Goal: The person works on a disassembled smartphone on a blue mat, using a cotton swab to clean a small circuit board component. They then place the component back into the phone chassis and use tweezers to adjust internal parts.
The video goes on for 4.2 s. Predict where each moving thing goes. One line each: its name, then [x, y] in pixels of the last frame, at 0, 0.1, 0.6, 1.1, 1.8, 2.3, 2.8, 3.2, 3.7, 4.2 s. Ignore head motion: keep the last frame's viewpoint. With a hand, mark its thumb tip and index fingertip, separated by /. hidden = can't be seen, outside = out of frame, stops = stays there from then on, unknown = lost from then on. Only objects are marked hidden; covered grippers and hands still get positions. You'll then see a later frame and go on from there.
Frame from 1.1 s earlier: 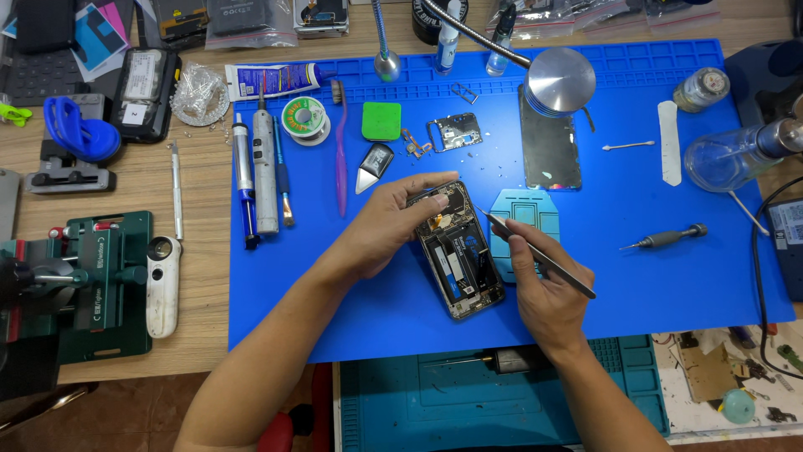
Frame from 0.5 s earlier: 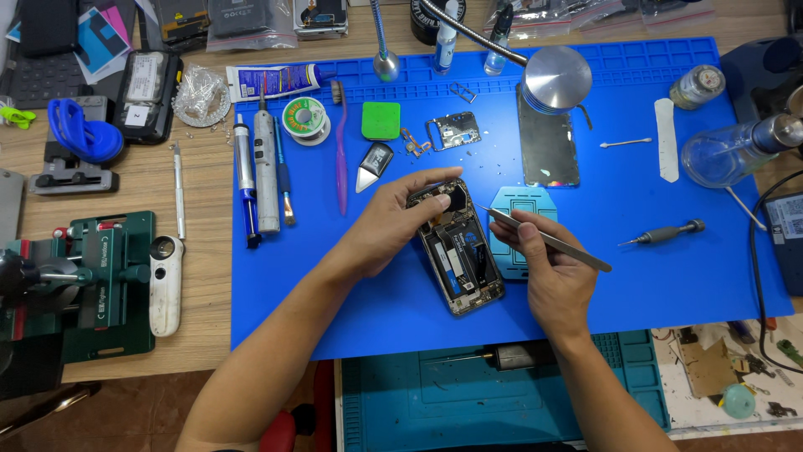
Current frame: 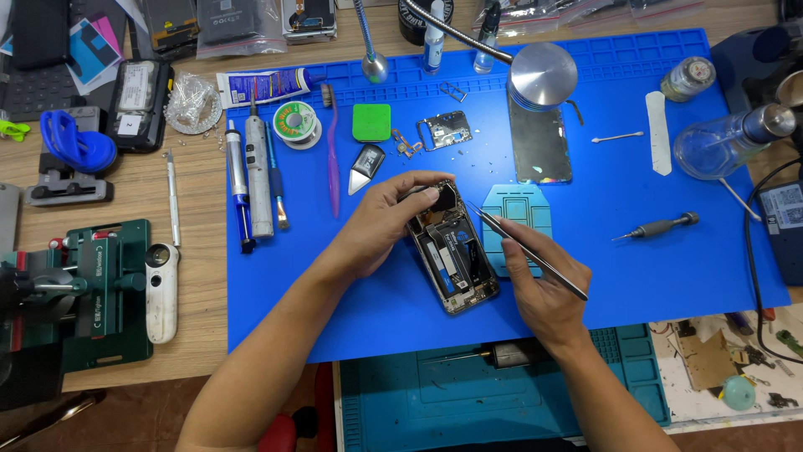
opened smartphone chassis: [450, 246] [451, 245] [449, 246] [448, 246] [448, 248] [452, 242] [458, 238] [456, 220] [457, 220] [453, 215]
metal tweezers: [532, 256] [528, 252] [535, 249] [537, 219] [570, 201] [527, 197] hidden hidden hidden hidden
left hand: [436, 193]/[448, 175] [436, 193]/[448, 174] [435, 194]/[441, 166] [438, 195]/[446, 168] [438, 197]/[445, 169] [421, 196]/[430, 170] [432, 208]/[446, 167] [438, 193]/[442, 156] [436, 183]/[442, 154] [423, 171]/[435, 147]
right hand: [508, 237]/[505, 217] [504, 236]/[500, 217] [516, 238]/[509, 217] [519, 209]/[506, 208] [568, 188]/[539, 194] [505, 178]/[505, 162] [467, 192]/[463, 165] [466, 189]/[467, 146] [472, 167]/[472, 140] [488, 162]/[481, 142]

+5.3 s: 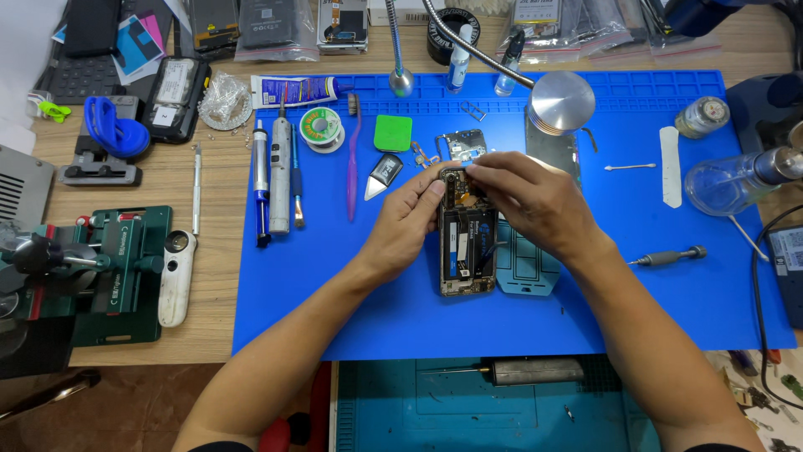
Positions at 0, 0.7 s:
right hand: [482, 180]/[470, 169] [497, 166]/[491, 142]

